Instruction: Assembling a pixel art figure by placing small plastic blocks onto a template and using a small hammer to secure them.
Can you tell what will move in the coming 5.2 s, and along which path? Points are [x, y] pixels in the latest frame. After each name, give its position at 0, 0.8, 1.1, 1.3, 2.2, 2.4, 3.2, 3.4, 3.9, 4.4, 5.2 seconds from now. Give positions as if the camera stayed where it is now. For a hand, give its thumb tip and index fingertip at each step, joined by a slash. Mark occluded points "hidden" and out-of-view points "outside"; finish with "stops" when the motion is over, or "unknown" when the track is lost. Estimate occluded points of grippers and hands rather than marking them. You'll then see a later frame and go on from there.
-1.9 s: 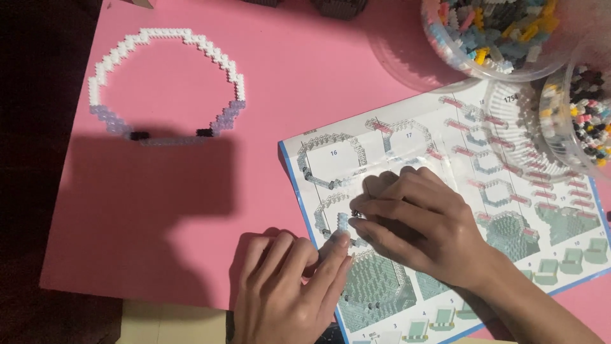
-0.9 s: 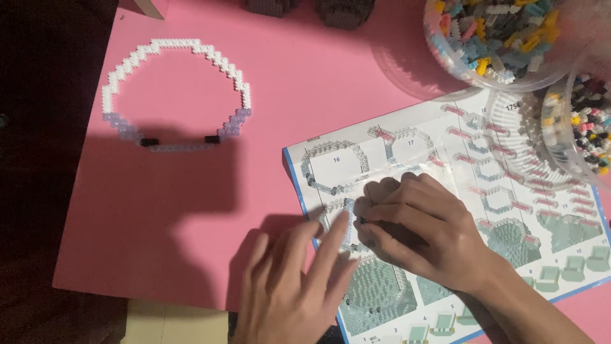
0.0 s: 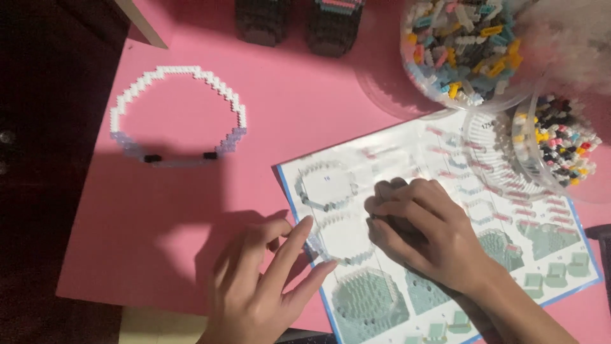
long translucent blue block: [316, 246] [306, 225] [309, 227] [319, 228] [325, 239] [312, 241] [289, 251] [307, 256] [321, 262] [331, 241] [325, 240]
left hand: [339, 252]/[307, 224] [327, 232]/[302, 205] [328, 235]/[303, 205] [337, 251]/[317, 202] [334, 266]/[323, 212] [321, 266]/[312, 220] [305, 274]/[286, 234] [323, 283]/[298, 235] [325, 271]/[317, 260] [339, 259]/[320, 271] [308, 231]/[338, 226]
right hand: [374, 226]/[378, 210] [344, 235]/[340, 215] [347, 233]/[346, 218] [349, 234]/[349, 221] [356, 237]/[347, 215] [354, 235]/[348, 218] [351, 232]/[348, 218] [351, 233]/[348, 218] [352, 237]/[351, 224] [363, 231]/[358, 218] [363, 237]/[354, 215]

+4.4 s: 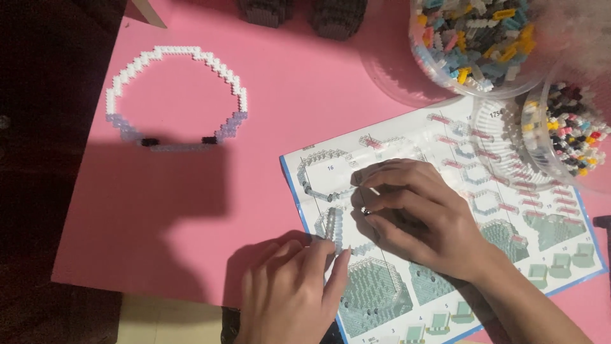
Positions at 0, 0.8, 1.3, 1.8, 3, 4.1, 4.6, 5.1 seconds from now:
long translucent blue block: [337, 230] [333, 229] [329, 228] [329, 217] [329, 215] [329, 224] [333, 230] [332, 229]
tiny black block: [367, 211] [364, 215] [363, 218] [361, 219] [348, 220] hidden [359, 232] [359, 232]
left hand: [346, 248]/[327, 260] [314, 220]/[346, 215] [319, 214]/[316, 225] [301, 203]/[318, 214] [300, 200]/[317, 213] [329, 221]/[311, 213] [323, 224]/[318, 221] [327, 226]/[316, 221]
right hand: [371, 220]/[366, 207] [370, 225]/[361, 203] [366, 230]/[362, 210] [363, 229]/[363, 212] [349, 230]/[351, 217] [350, 232]/[363, 221] [349, 239]/[358, 223] [352, 238]/[360, 224]

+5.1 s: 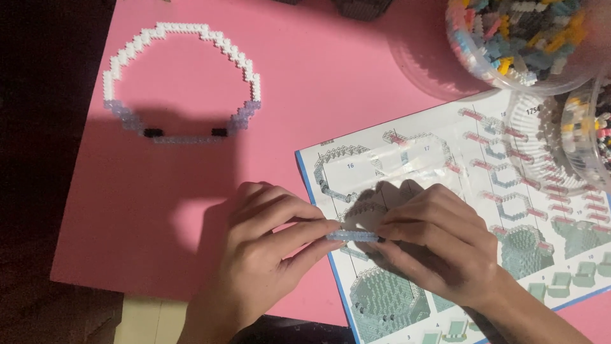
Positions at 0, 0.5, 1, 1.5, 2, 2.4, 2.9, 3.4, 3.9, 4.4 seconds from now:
long translucent blue block: [352, 236] [355, 236] [351, 234] [347, 227] [352, 230] [353, 232] [341, 228] [343, 201] [333, 214] [348, 236]
tiny black block: [381, 239] [384, 238] [383, 239] [367, 232] [371, 236] [371, 237] [357, 250] [347, 236] [350, 240] [351, 243]
left hand: [348, 234]/[337, 228] [345, 232]/[333, 232] [349, 235]/[337, 220] [325, 216]/[336, 228] [328, 224]/[340, 235] [351, 236]/[345, 224] [363, 249]/[353, 231] [350, 244]/[356, 211] [345, 231]/[347, 216] [347, 235]/[354, 207]
right hand: [374, 245]/[382, 231] [379, 241]/[387, 231] [371, 250]/[384, 229] [384, 244]/[425, 225] [606, 143]/[610, 139] [587, 136]/[597, 130] [431, 262]/[424, 232] [375, 250]/[371, 220] [376, 246]/[371, 228] [381, 252]/[370, 220]

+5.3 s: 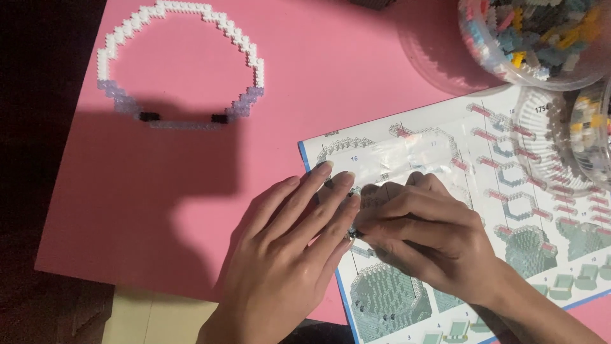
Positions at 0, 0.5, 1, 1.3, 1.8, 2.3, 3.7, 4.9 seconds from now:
left hand: [351, 228]/[355, 197] [352, 226]/[356, 197] [349, 228]/[357, 196] [349, 228]/[356, 197] [352, 224]/[357, 197] [352, 224]/[357, 198] [332, 221]/[339, 221] [350, 222]/[356, 200]
right hand: [374, 238]/[367, 234] [371, 240]/[369, 230] [372, 242]/[364, 231] [373, 240]/[367, 229] [371, 250]/[368, 219] [368, 243]/[367, 225] [370, 238]/[371, 230] [365, 252]/[368, 229]

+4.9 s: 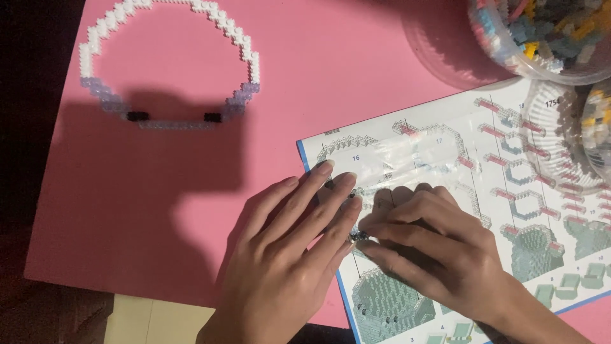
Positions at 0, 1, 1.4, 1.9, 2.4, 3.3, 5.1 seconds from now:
left hand: [351, 224]/[358, 201] [347, 224]/[359, 199] [349, 221]/[358, 200] [347, 222]/[357, 201] [349, 221]/[358, 203] [356, 239]/[361, 204] [359, 282]/[360, 213]
right hand: [367, 254]/[370, 230] [373, 242]/[369, 230] [374, 245]/[369, 230] [375, 244]/[369, 229] [366, 250]/[371, 229] [385, 246]/[388, 219] [582, 341]/[589, 319]

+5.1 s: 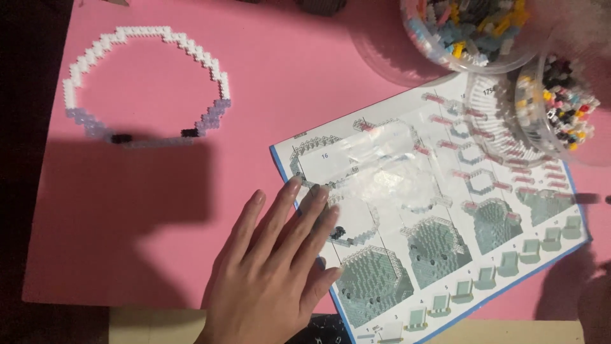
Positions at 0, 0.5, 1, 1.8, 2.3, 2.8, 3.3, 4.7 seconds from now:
long translucent blue block: hidden hidden hidden hidden [327, 249] [334, 274] outside outside
tiny black block: [335, 235] [333, 238] [330, 241] [326, 241] [332, 255] [345, 271] [398, 342] outside
tiny black block: [340, 230] [338, 234] [335, 237] [332, 237] [336, 250] [347, 268] outside outside
small black hammer: [587, 200] [380, 260] [377, 265] [504, 225] [527, 249] stops
left hand: [343, 267]/[337, 204] [346, 270]/[330, 205] [345, 271]/[328, 207] [332, 262]/[328, 207] [319, 243]/[319, 245] [322, 303]/[329, 283] outside/[375, 340] outside/[375, 331]
right hand: [562, 306]/[566, 285] [405, 281]/[402, 273] [414, 282]/[401, 270] [522, 256]/[508, 256] [446, 253]/[458, 244] [350, 282]/[344, 268] [400, 338]/[389, 307] outside/[390, 329]

